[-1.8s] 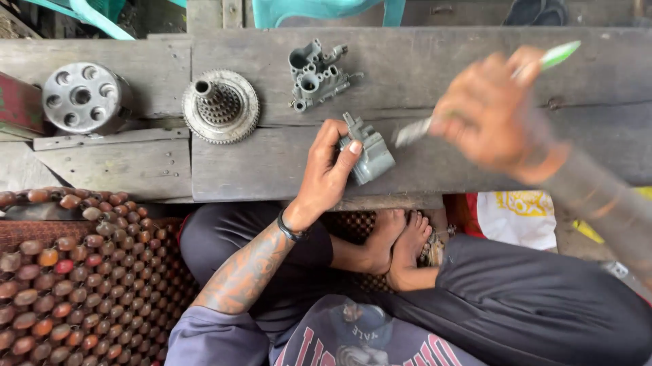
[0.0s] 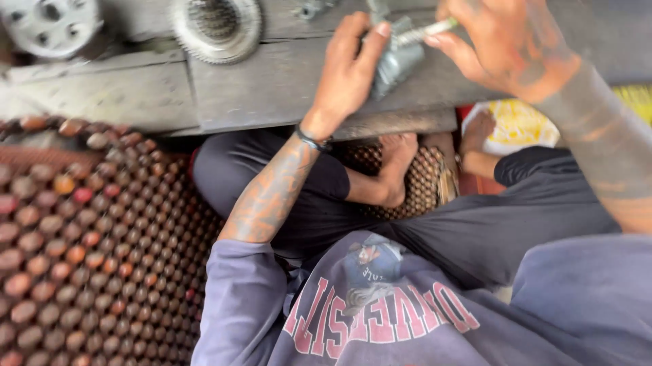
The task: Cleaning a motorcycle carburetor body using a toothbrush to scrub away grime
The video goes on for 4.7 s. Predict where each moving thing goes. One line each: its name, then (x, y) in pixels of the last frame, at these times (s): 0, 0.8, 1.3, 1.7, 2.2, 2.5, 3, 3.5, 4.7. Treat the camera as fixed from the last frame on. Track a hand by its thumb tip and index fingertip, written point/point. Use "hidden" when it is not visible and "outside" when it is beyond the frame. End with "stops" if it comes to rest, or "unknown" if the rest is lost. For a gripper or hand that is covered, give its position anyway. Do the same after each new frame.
gray metal carburetor bowl: (395, 53) (401, 52) (402, 55) (407, 59) (411, 65) (406, 62) (406, 55) (415, 53) (412, 52)
green and white toothbrush: (464, 20) (479, 34) (479, 28) (488, 38) (481, 54) (501, 31) (470, 50) (473, 52) (480, 66)
left hand: (383, 28)/(368, 47) (393, 26)/(377, 50) (392, 29)/(373, 53) (399, 34)/(381, 53) (408, 41)/(396, 37) (401, 37)/(397, 36) (398, 36)/(384, 30) (414, 51)/(406, 21) (413, 50)/(400, 25)
right hand: (429, 39)/(451, 21) (447, 45)/(449, 51) (455, 27)/(451, 34) (461, 32)/(465, 34) (446, 57)/(448, 57) (463, 35)/(468, 35) (425, 77)/(443, 65) (433, 70)/(444, 61) (430, 85)/(449, 78)

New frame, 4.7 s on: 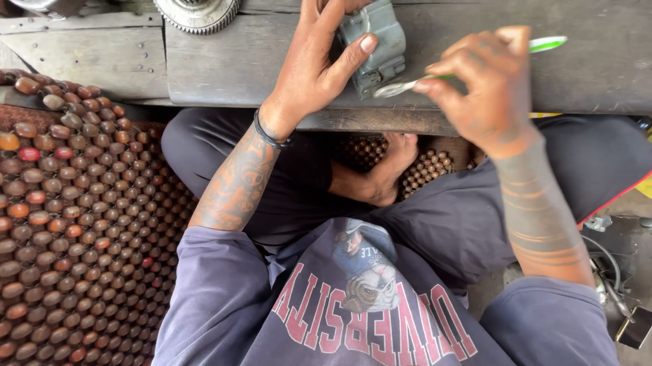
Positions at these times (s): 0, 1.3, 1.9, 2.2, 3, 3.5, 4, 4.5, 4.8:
green and white toothbrush: (470, 67) (513, 34) (484, 43) (481, 45) (467, 58) (485, 46) (488, 38) (486, 45) (491, 47)
left hand: (372, 40)/(369, 7) (389, 64)/(365, 9) (372, 44)/(371, 10) (376, 49)/(368, 13) (378, 55)/(368, 11) (381, 56)/(371, 11) (387, 69)/(371, 12) stops
right hand: (408, 83)/(434, 77) (460, 37)/(480, 37) (432, 49)/(453, 54) (431, 52)/(449, 54) (419, 69)/(435, 67) (426, 53)/(449, 53) (439, 41)/(451, 46) (435, 53)/(458, 56) (433, 54)/(457, 57)

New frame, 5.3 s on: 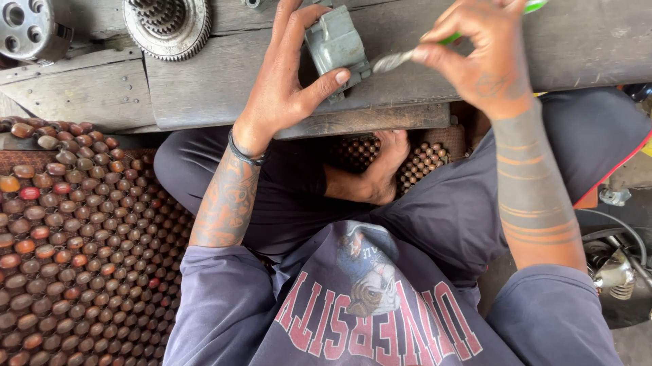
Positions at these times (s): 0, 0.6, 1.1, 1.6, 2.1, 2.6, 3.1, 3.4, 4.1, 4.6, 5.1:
gray metal carburetor bowl: (336, 47) (334, 48) (334, 49) (337, 48) (336, 53) (332, 58) stops
green and white toothbrush: (461, 36) (443, 46) (463, 29) (462, 26) (447, 33) (431, 41) (431, 40) (425, 42) (424, 44) (431, 44) (431, 44)
left hand: (349, 71)/(328, 15) (347, 72)/(327, 15) (346, 73)/(327, 14) (347, 73)/(328, 13) (341, 77)/(334, 18) (327, 83)/(339, 25) stops
right hand: (408, 52)/(428, 50) (390, 67)/(411, 61) (410, 44)/(430, 40) (407, 38)/(431, 39) (397, 49)/(411, 45) (383, 54)/(396, 57) (383, 52)/(393, 58) (381, 47)/(391, 56) (380, 52)/(391, 66) (382, 56)/(395, 58) (384, 56)/(393, 58)

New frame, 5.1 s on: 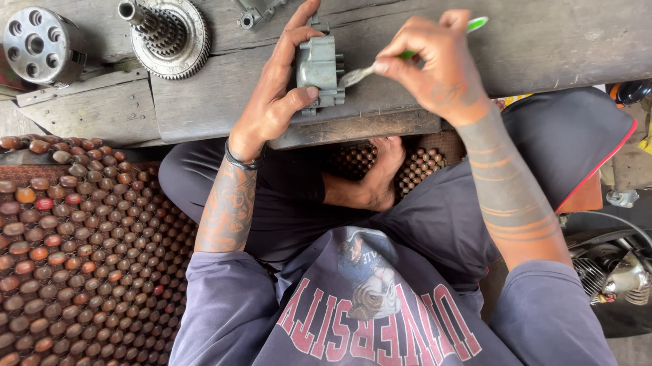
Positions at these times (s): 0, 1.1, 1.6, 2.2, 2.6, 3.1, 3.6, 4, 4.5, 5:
green and white toothbrush: (414, 52) (412, 49) (418, 47) (412, 61) (419, 54) (417, 64) (429, 53) (426, 56) (396, 73) (393, 69)
left hand: (318, 90)/(324, 38) (317, 92)/(324, 41) (317, 92)/(325, 40) (316, 91)/(324, 38) (317, 95)/(322, 40) (320, 90)/(323, 36) (330, 82)/(320, 29) (334, 79)/(316, 32) (323, 70)/(314, 38) (322, 72)/(313, 40)
right hand: (371, 65)/(380, 67) (363, 63)/(378, 66) (373, 56)/(386, 64) (367, 75)/(381, 78) (373, 69)/(387, 69) (362, 88)/(380, 82) (374, 66)/(396, 65) (376, 70)/(394, 68) (350, 89)/(367, 86) (348, 84)/(363, 80)

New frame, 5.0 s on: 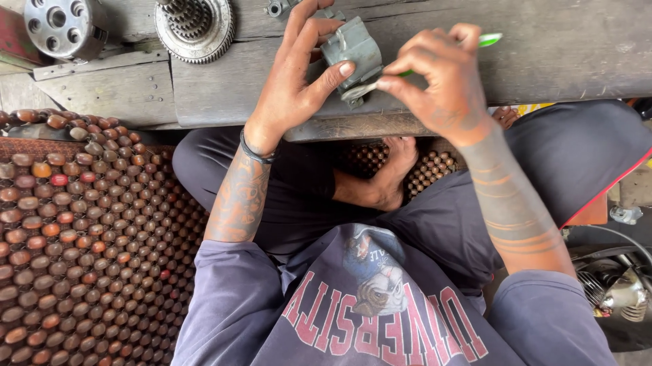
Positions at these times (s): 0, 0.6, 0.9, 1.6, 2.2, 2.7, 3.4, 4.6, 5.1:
green and white toothbrush: (421, 68) (448, 54) (449, 54) (422, 67) (469, 46) (451, 52) (436, 55) (399, 72) (404, 69)
right hand: (374, 79)/(389, 77) (400, 67)/(422, 63) (397, 65)/(417, 62) (371, 81)/(394, 80) (415, 54)/(441, 60) (395, 66)/(422, 60) (396, 68)/(416, 59) (362, 97)/(395, 75) (379, 83)/(395, 73)

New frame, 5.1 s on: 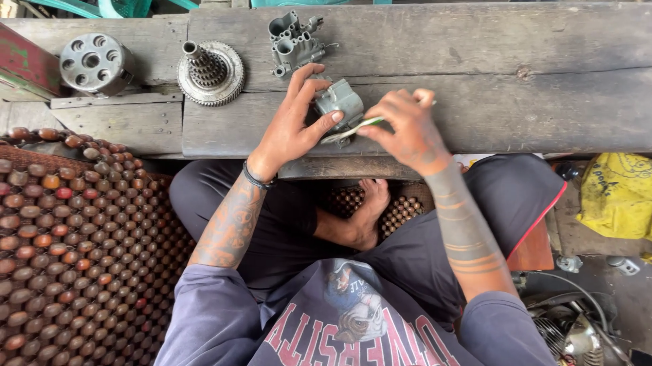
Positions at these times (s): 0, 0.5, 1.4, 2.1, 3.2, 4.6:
green and white toothbrush: (379, 120) (399, 112) (396, 114) (408, 111) (385, 122) (399, 114)
right hand: (360, 129)/(371, 123) (378, 122)/(396, 112) (379, 122)/(396, 114) (388, 121)/(410, 114) (366, 134)/(386, 122) (382, 120)/(402, 113)

